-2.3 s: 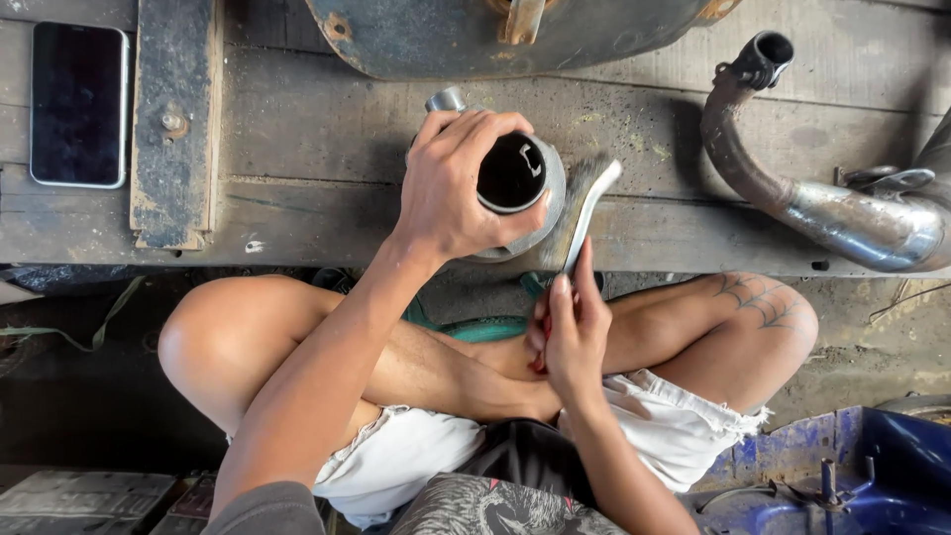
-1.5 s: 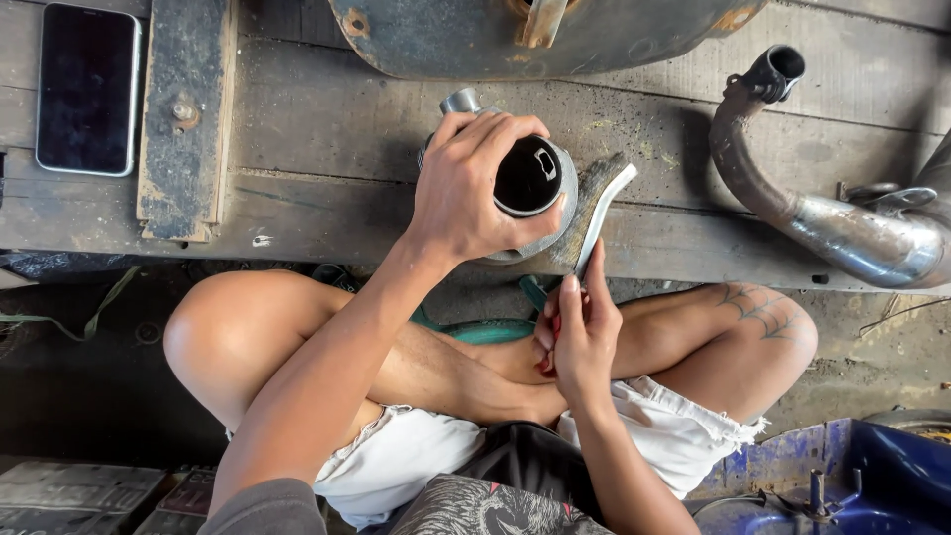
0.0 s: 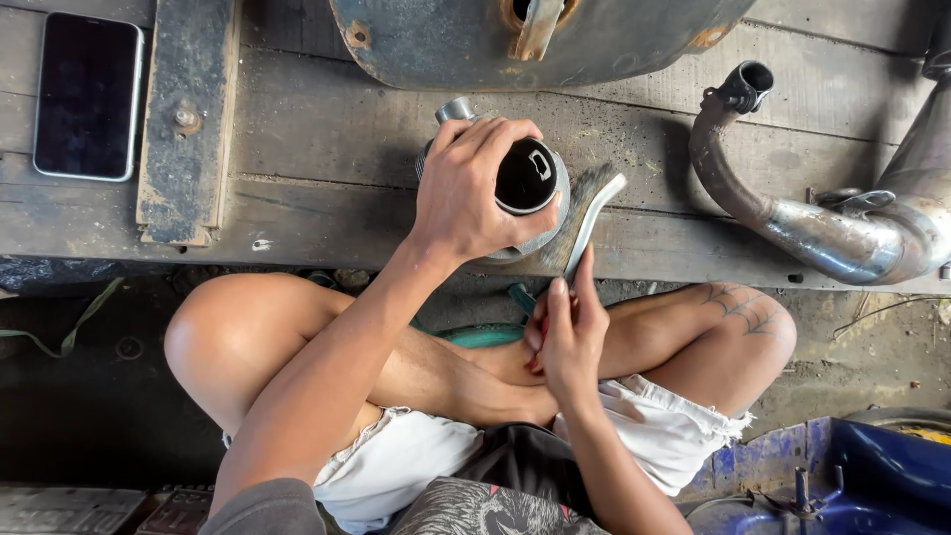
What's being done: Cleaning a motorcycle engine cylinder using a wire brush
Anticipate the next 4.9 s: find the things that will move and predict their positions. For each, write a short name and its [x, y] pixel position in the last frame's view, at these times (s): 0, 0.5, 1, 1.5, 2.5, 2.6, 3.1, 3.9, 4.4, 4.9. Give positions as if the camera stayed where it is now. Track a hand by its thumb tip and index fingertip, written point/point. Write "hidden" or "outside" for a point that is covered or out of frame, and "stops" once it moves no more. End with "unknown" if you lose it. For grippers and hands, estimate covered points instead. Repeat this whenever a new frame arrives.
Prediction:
wire brush with red handle: [575, 260] [575, 266] [567, 277] [579, 253] [573, 261] [571, 264] [587, 228] [592, 228] [581, 247] [581, 249]
right hand: [563, 287]/[590, 250] [559, 294]/[589, 255] [550, 305]/[585, 262] [562, 273]/[595, 238] [551, 288]/[591, 252] [552, 286]/[591, 250] [570, 250]/[608, 217] [563, 261]/[608, 216] [555, 279]/[600, 231] [555, 282]/[598, 233]

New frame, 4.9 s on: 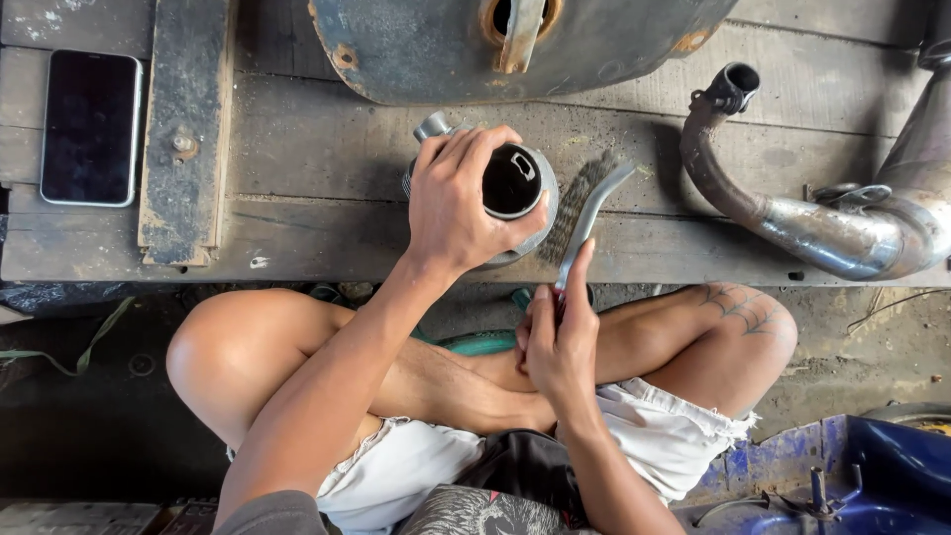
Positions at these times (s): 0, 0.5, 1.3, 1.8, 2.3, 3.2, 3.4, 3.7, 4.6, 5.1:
wire brush with red handle: [574, 253] [580, 234] [576, 232] [583, 229] [575, 242] [574, 241] [580, 226] [571, 253] [570, 251] [578, 230]
right hand: [549, 287]/[590, 236] [557, 269]/[598, 218] [554, 268]/[597, 218] [562, 256]/[601, 208] [550, 274]/[591, 227] [550, 278]/[594, 226] [559, 260]/[598, 210] [551, 285]/[594, 234] [552, 282]/[589, 232] [556, 263]/[594, 214]

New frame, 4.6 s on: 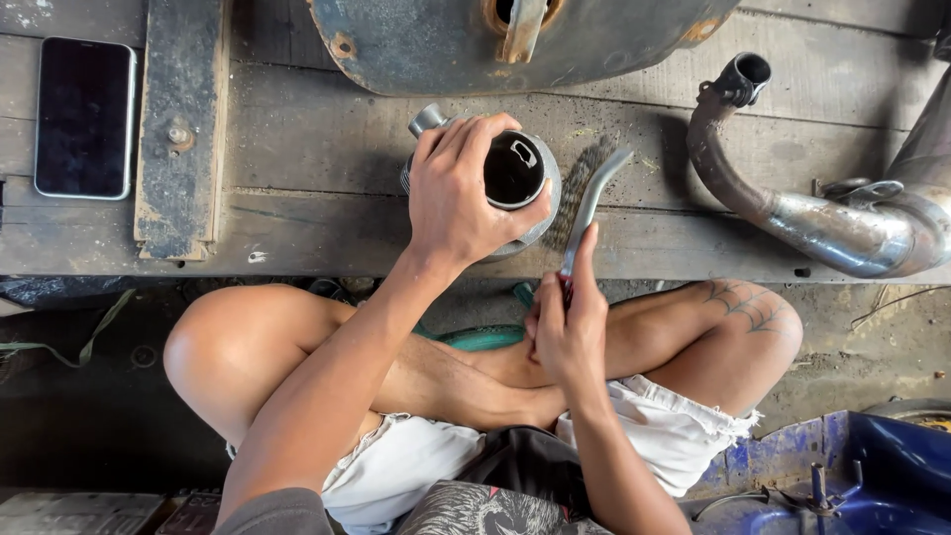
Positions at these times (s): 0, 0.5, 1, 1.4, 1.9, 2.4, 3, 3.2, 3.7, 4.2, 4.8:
wire brush with red handle: [574, 245] [582, 224] [581, 224] [582, 224] [579, 233] [559, 261] [573, 234] [566, 259] [560, 266] [574, 242] [575, 245]
right hand: [555, 276]/[593, 226] [560, 258]/[598, 208] [555, 261]/[595, 211] [559, 258]/[597, 208] [558, 260]/[595, 218] [545, 276]/[586, 247] [554, 258]/[596, 225] [543, 282]/[586, 247] [545, 284]/[583, 249] [553, 267]/[594, 233] [551, 274]/[594, 224]

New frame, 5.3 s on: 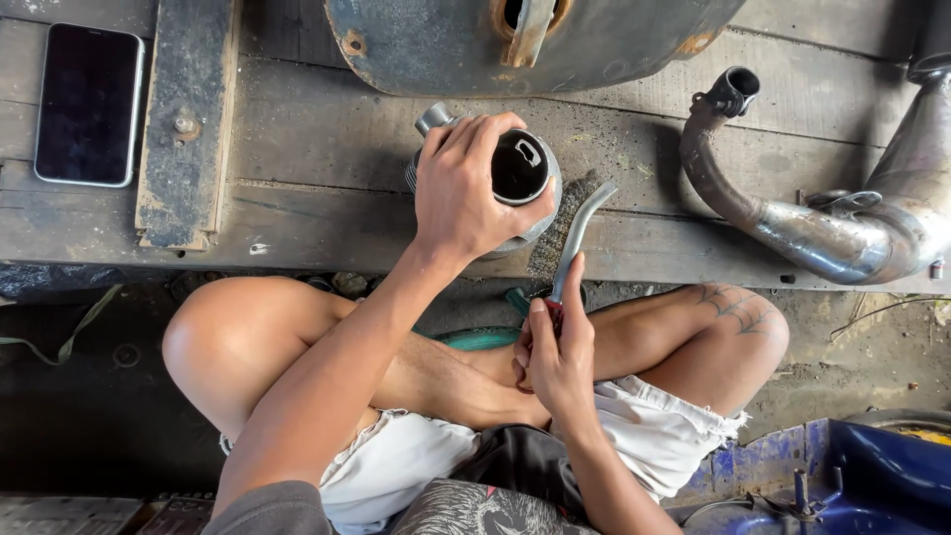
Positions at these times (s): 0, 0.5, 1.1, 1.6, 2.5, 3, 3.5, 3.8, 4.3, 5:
wire brush with red handle: [563, 273] [562, 279] [575, 250] [566, 270] [557, 278] [549, 296] [539, 308] [566, 250] [558, 267] [551, 288]
right hand: [546, 298]/[582, 251] [539, 315]/[578, 259] [549, 287]/[588, 237] [541, 311]/[582, 257] [528, 323]/[574, 263] [528, 338]/[566, 283] [520, 349]/[558, 294] [539, 293]/[580, 241] [531, 303]/[573, 253] [530, 322]/[566, 270]

